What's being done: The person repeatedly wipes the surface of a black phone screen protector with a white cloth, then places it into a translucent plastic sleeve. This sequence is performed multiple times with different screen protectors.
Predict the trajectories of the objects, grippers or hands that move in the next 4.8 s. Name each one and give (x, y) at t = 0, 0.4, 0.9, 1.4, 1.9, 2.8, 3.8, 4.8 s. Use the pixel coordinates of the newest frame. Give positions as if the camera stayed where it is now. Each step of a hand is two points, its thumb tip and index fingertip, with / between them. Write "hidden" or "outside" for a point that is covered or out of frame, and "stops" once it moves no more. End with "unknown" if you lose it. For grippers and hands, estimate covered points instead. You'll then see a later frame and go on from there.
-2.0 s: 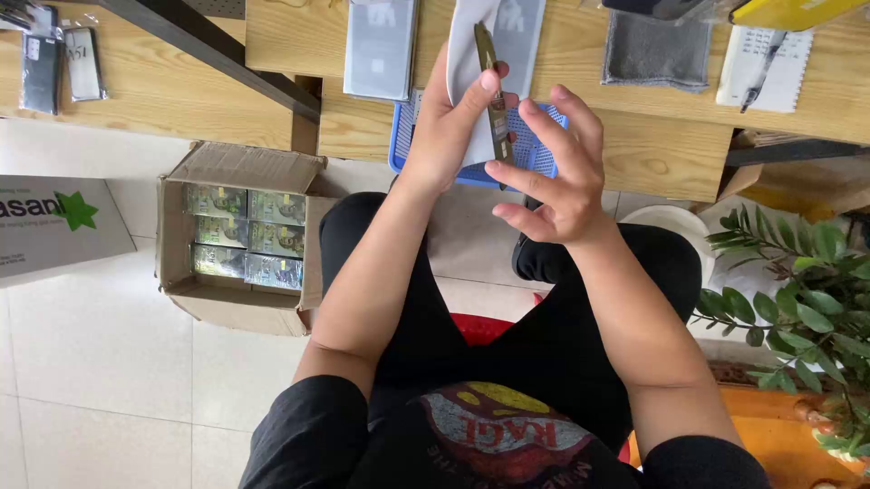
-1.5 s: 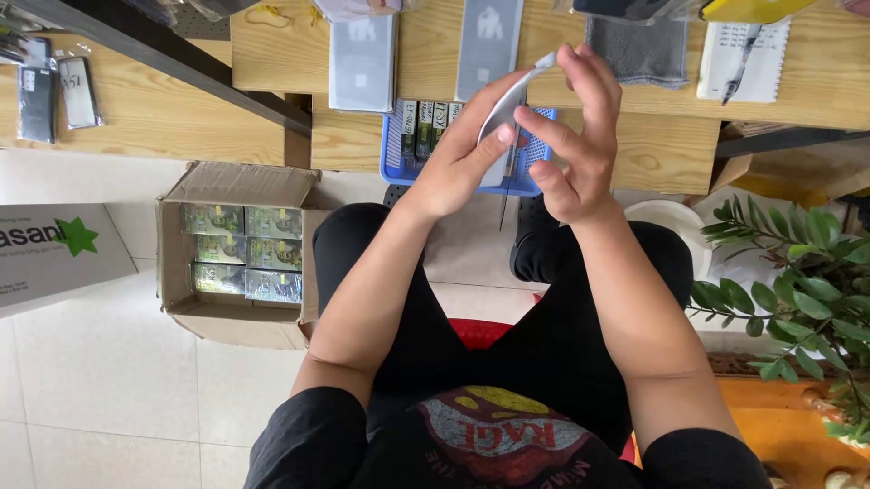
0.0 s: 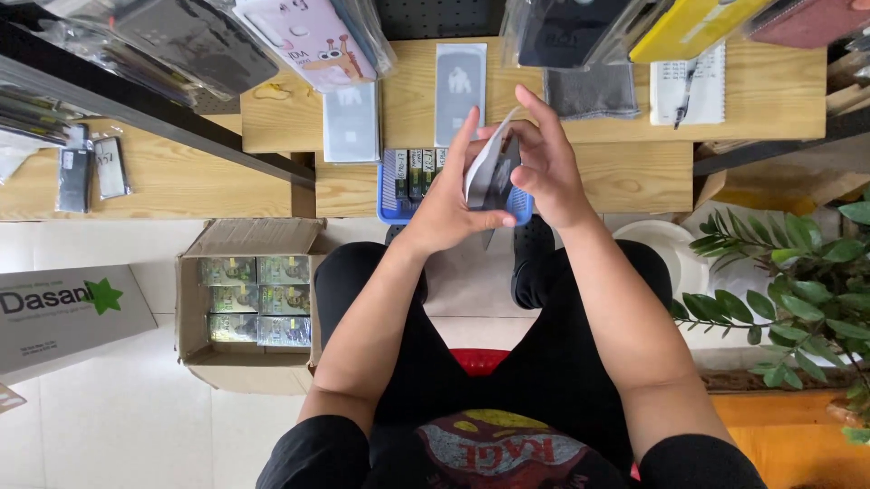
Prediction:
black screen protector with gorilla print: (500, 179) (497, 176) (501, 176) (513, 188) (490, 170) (519, 170) (535, 147) (558, 139)
white translucent sleeve: (484, 160) (480, 160) (483, 158) (496, 171) (471, 151) (468, 160) (564, 239) (567, 248)
left hand: (515, 222)/(472, 110) (516, 226)/(468, 110) (520, 225)/(471, 110) (518, 237)/(488, 123) (511, 205)/(461, 104) (480, 196)/(443, 107) (541, 251)/(572, 195) (542, 258)/(579, 208)
right hand: (519, 175)/(519, 92) (525, 171)/(518, 89) (531, 165)/(520, 86) (523, 137)/(517, 84) (496, 172)/(504, 97) (558, 123)/(518, 86) (585, 106)/(545, 64) (621, 91)/(572, 49)

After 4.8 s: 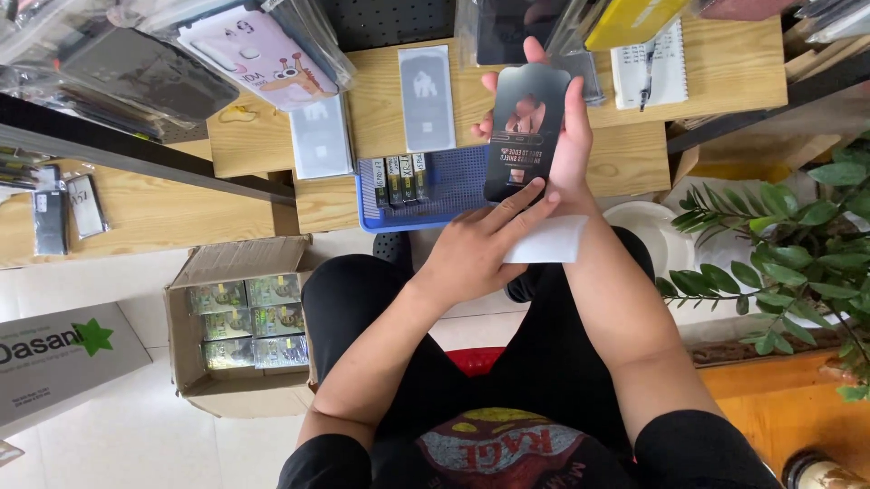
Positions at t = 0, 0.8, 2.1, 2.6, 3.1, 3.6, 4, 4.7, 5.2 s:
black screen protector with gorilla print: (525, 133) (487, 165) (520, 140) (536, 128) (518, 142) (494, 154) (477, 167) (509, 160) (506, 160)
white translucent sleeve: (545, 240) (520, 217) (538, 227) (539, 233) (511, 203) (495, 192) (510, 206) (387, 144) (396, 143)
left hand: (523, 253)/(552, 200) (497, 227)/(520, 180) (508, 246)/(542, 192) (510, 252)/(541, 202) (487, 230)/(505, 172) (475, 219)/(485, 158) (494, 225)/(505, 172) (397, 153)/(402, 126) (401, 152)/(407, 128)
right hand: (579, 80)/(528, 44) (523, 123)/(482, 83) (570, 90)/(524, 50) (594, 77)/(545, 35) (568, 90)/(518, 55) (530, 116)/(482, 80) (507, 135)/(466, 95) (551, 106)/(496, 80) (546, 106)/(494, 85)

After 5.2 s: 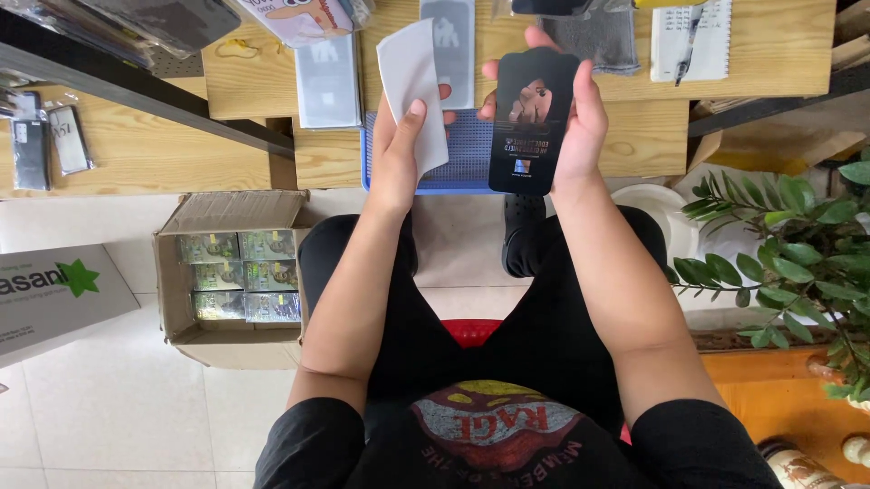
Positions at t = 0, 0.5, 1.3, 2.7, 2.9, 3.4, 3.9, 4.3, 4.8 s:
black screen protector with gorilla print: (531, 122) (525, 125) (525, 124) (514, 131) (516, 120) (549, 62) (525, 77) (459, 67) hidden
white translucent sleeve: (413, 92) (420, 96) (421, 96) (424, 95) (419, 99) (445, 98) (469, 118) (448, 109) (421, 98)
left hand: (419, 102)/(426, 77) (420, 102)/(431, 72) (420, 102)/(436, 80) (403, 94)/(426, 111) (399, 92)/(403, 126) (436, 108)/(430, 115) (453, 128)/(463, 114) (452, 111)/(447, 116) (417, 88)/(409, 73)
right hand: (585, 64)/(529, 35) (575, 67)/(518, 47) (574, 64)/(519, 46) (555, 68)/(504, 54) (555, 67)/(516, 40) (630, 34)/outside (568, 41)/(596, 16) (457, 133)/(483, 58) (454, 146)/(459, 138)

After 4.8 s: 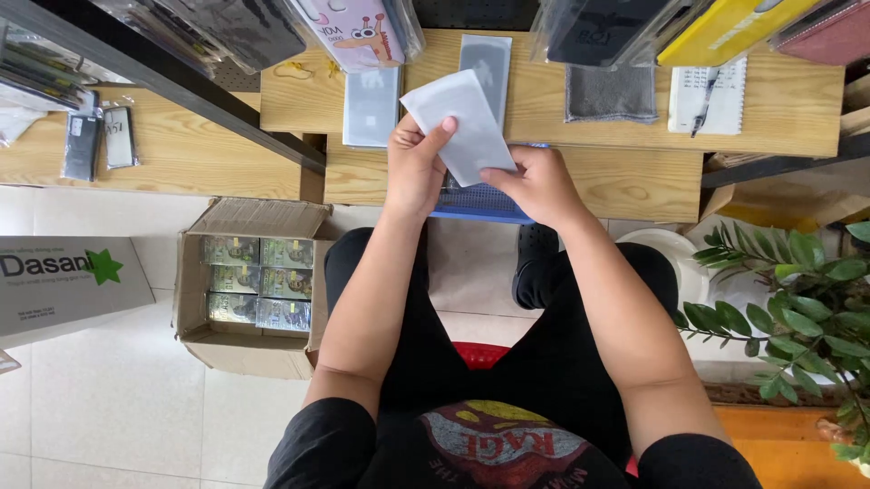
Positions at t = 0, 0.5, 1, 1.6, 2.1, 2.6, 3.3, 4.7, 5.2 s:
white translucent sleeve: (458, 128) (491, 134) (493, 147) (507, 123) (489, 129) (495, 144) (477, 130) (374, 96) (372, 89)
white translucent sleeve: (487, 73) (487, 73) (487, 73) (487, 73) (487, 73) (487, 73) (487, 73) (487, 73) (493, 110)
left hand: (456, 118)/(450, 105) (462, 129)/(444, 131) (472, 139)/(445, 160) (485, 144)/(405, 67) (464, 129)/(449, 122) (475, 136)/(456, 147) (465, 120)/(465, 118) (400, 108)/(355, 77) (399, 127)/(383, 92)
right hand: (484, 173)/(488, 167) (526, 129)/(535, 132) (516, 137)/(544, 159) (545, 120)/(566, 94) (501, 146)/(525, 115) (513, 133)/(540, 145) (483, 138)/(495, 160) (495, 141)/(482, 133) (492, 149)/(480, 137)

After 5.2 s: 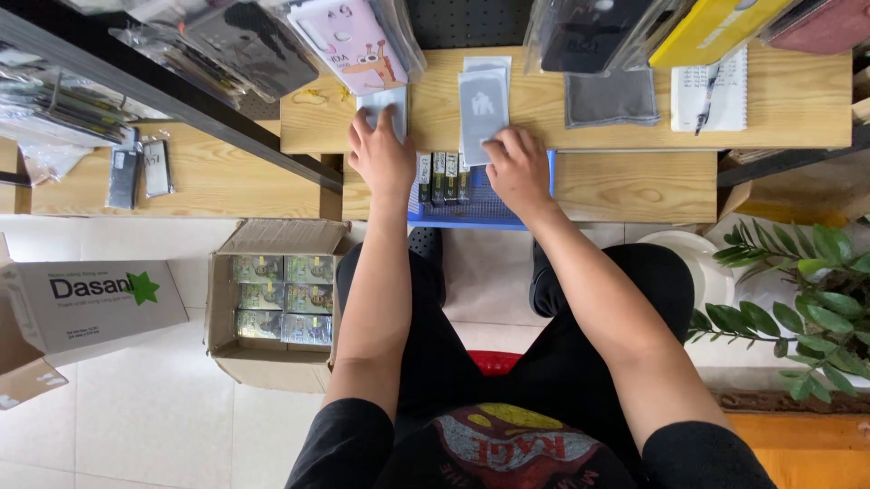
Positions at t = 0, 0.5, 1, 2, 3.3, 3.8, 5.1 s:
white translucent sleeve: (382, 109) (383, 126) stops
black screen protector with gorilla print: hidden hidden (454, 123) (437, 62) (581, 150) (616, 143) (511, 161)
white translucent sleeve: (484, 117) (501, 122) (426, 119) (414, 123) (603, 181) (606, 159) (524, 134)
left hand: (409, 143)/(393, 111) (443, 123)/(475, 125) (423, 115)/(482, 104) (411, 115)/(483, 106) (523, 220)/(567, 207) (520, 186)/(572, 196) (482, 156)/(542, 142)
right hand: (499, 158)/(486, 147) (514, 158)/(496, 160) (470, 176)/(465, 179) (467, 171)/(458, 176) (638, 131)/(603, 78) (698, 91)/(652, 64) (581, 116)/(564, 88)

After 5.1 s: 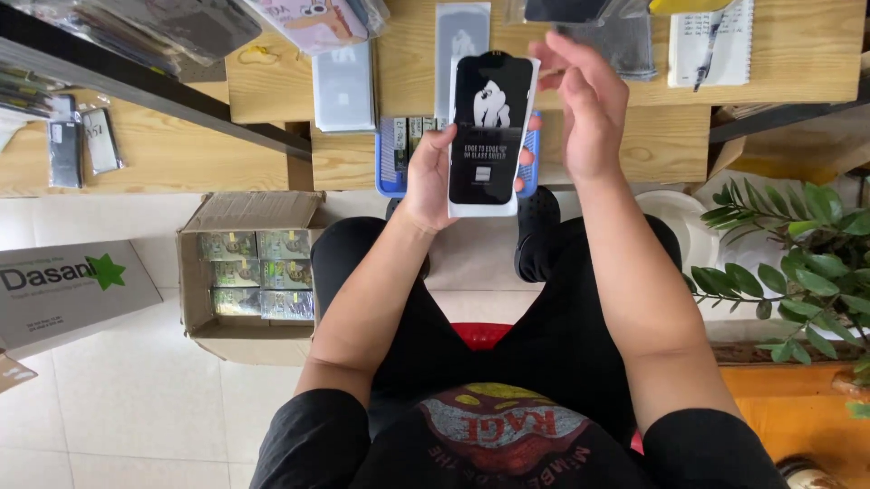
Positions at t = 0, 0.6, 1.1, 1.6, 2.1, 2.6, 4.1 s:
black screen protector with gorilla print: (488, 129) (477, 125) (460, 117) (425, 105) (464, 124) (462, 125) (416, 106)
white translucent sleeve: (489, 136) (477, 133) (459, 120) (424, 107) (465, 122) (463, 121) (411, 99)
left hand: (454, 125)/(523, 105) (446, 119)/(500, 115) (424, 107)/(479, 95) (388, 90)/(457, 68) (436, 110)/(491, 103) (433, 112)/(485, 99) (367, 85)/(444, 52)
right hand: (568, 75)/(548, 39) (505, 139)/(474, 73) (476, 171)/(441, 112) (453, 218)/(415, 161) (503, 140)/(494, 60) (489, 144)/(475, 65) (429, 230)/(402, 172)

